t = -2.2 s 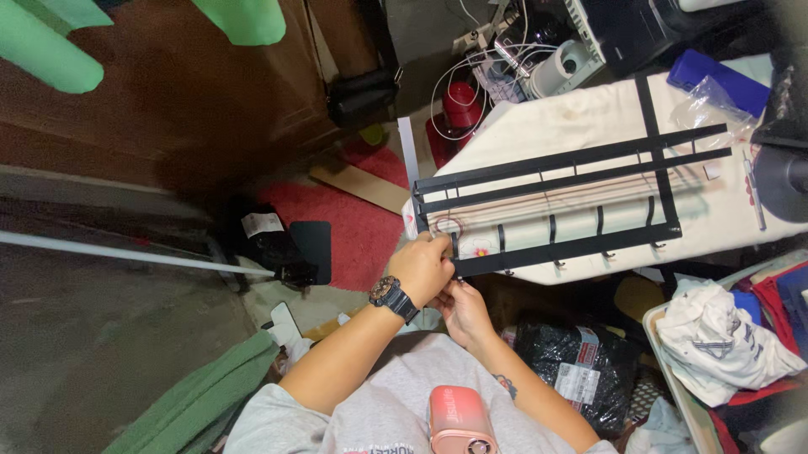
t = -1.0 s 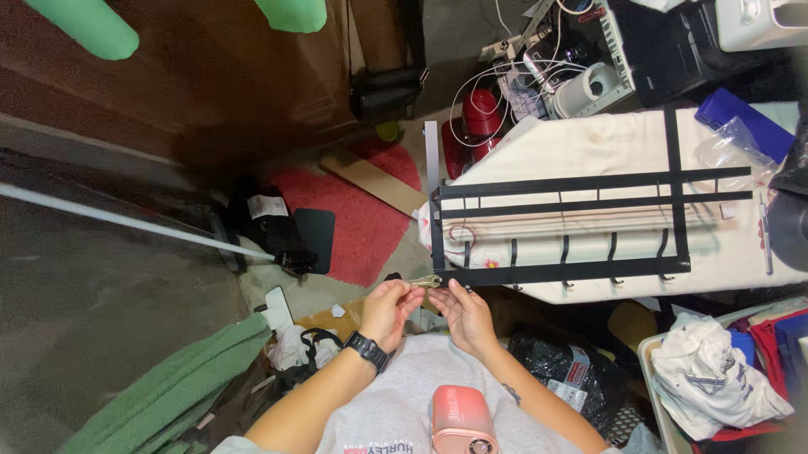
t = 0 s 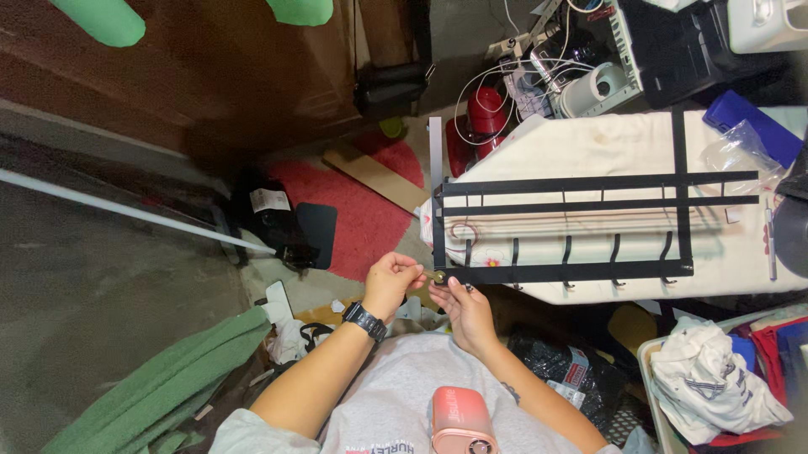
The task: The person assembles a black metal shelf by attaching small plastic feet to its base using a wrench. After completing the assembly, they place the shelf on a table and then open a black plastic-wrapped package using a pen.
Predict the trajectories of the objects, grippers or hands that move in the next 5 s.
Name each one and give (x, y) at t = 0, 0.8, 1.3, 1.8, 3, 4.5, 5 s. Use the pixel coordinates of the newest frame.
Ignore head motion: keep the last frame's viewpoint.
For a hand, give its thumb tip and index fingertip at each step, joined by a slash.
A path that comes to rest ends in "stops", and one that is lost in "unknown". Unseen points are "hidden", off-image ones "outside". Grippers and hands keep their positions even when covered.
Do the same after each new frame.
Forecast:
left hand: (419, 267)/(415, 263) (421, 261)/(419, 264) (420, 262)/(417, 265) (427, 259)/(421, 261) (384, 244)/(387, 246) (419, 274)/(416, 277) (418, 273)/(414, 276)

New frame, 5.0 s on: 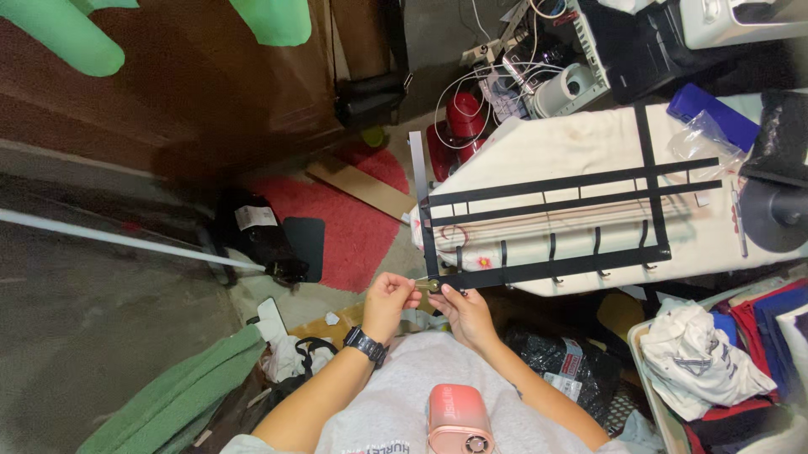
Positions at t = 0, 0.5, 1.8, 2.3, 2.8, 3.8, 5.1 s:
black metal shelf with hooks: (548, 217) (548, 215) (528, 218) (518, 209) (528, 200) (558, 248) (580, 227)
small metal wrench: (424, 284) (425, 285) (424, 279) (411, 249) hidden hidden (699, 339)
left hand: (410, 281)/(407, 283) (412, 278)/(409, 280) (415, 265)/(415, 267) (399, 245)/(399, 244) (411, 230)/(410, 230) (442, 200)/(440, 203) (704, 322)/(704, 318)
right hand: (446, 285)/(438, 285) (446, 288)/(440, 284) (513, 311)/(523, 294) (637, 257)/(640, 249) (633, 243)/(626, 251) (631, 339)/(626, 330) (651, 349)/(651, 332)

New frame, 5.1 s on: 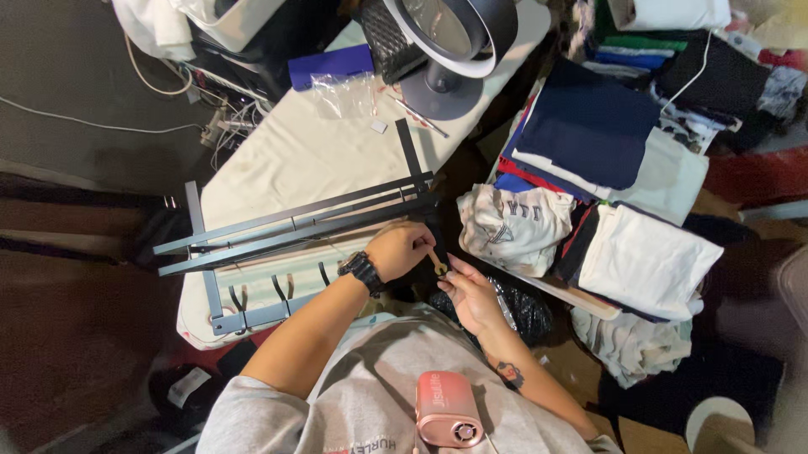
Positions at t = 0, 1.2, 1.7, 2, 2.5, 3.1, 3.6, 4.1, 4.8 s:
left hand: (426, 247)/(428, 242) (435, 243)/(432, 240) (444, 254)/(443, 245) (459, 252)/(458, 244) (473, 239)/(470, 229) (480, 258)/(482, 241) (473, 250)/(481, 254) (437, 253)/(440, 246) (414, 269)/(417, 268)

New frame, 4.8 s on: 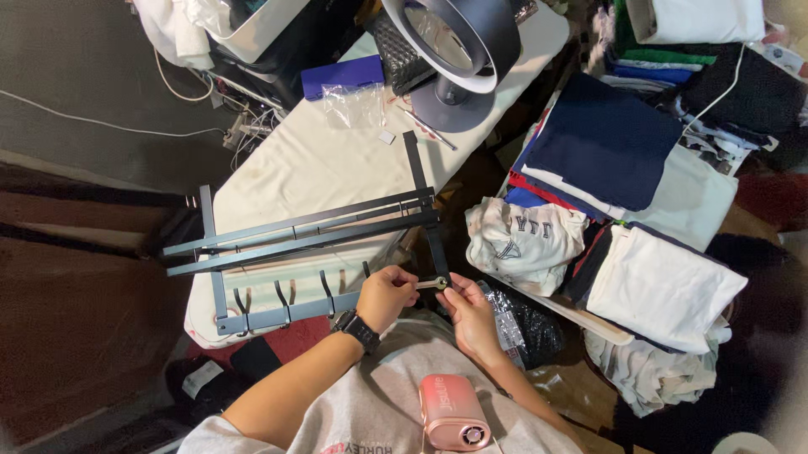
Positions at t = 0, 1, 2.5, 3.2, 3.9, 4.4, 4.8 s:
left hand: (411, 281)/(414, 280) (419, 285)/(418, 285) (423, 301)/(429, 290) (420, 300)/(425, 291) (416, 301)/(414, 293) (413, 298)/(413, 293) (417, 293)/(412, 290)
right hand: (449, 290)/(450, 277) (453, 289)/(451, 278) (459, 289)/(455, 280) (462, 285)/(460, 281) stops

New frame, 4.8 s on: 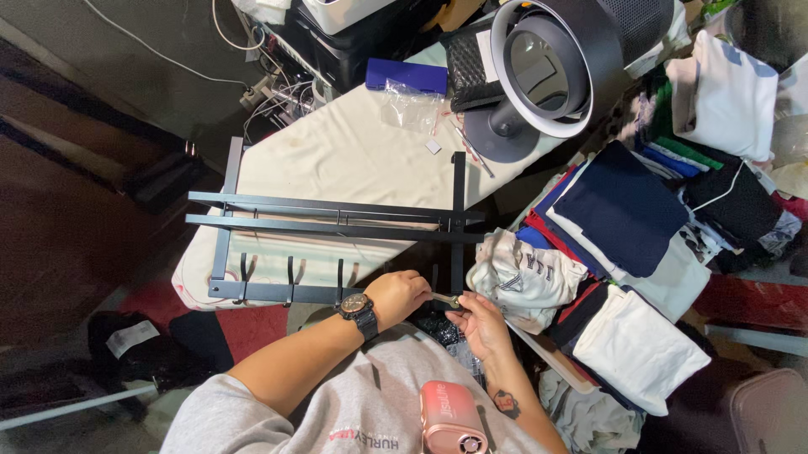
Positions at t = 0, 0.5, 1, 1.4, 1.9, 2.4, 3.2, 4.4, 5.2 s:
black metal shelf with hooks: (338, 236) (338, 235) (335, 232) (340, 237) (345, 256) (288, 284) (36, 322) (240, 273) (269, 255)
left hand: (428, 297)/(424, 294) (425, 296)/(421, 294) (431, 293)/(422, 285) (432, 289)/(428, 285) (153, 287)/(160, 300) (145, 283)/(151, 275) outside (49, 259)/(72, 268) (95, 254)/(107, 264)
right hand: (464, 298)/(462, 295) (463, 299)/(461, 296) (465, 298)/(462, 294) (468, 291)/(459, 292) (449, 273)/(448, 271) (414, 277)/(410, 281) (219, 199)/(197, 216) (375, 203)/(362, 194) (366, 165)/(367, 180)

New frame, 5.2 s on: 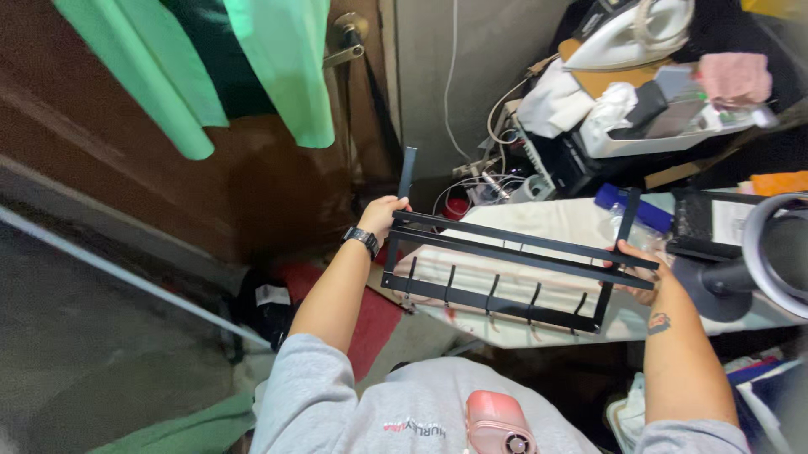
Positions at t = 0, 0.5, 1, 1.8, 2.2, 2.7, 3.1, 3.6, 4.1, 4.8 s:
black metal shelf with hooks: (508, 262) (512, 275) (520, 264) (507, 260) (521, 202) (506, 98) (412, 89) (472, 124) (485, 260) (466, 269)
left hand: (407, 198)/(409, 208) (399, 210)/(409, 219) (399, 199)/(410, 207) (387, 168)/(391, 140) (390, 79)/(387, 46) outside outside outside (389, 144)/(363, 150) (378, 202)/(376, 216)
right hand: (618, 237)/(605, 249) (626, 248)/(613, 256) (648, 244)/(629, 247) (692, 244)/(693, 216) (751, 172)/(762, 138) outside outside outside/(741, 3) (617, 159)/(624, 171) (581, 197)/(579, 206)

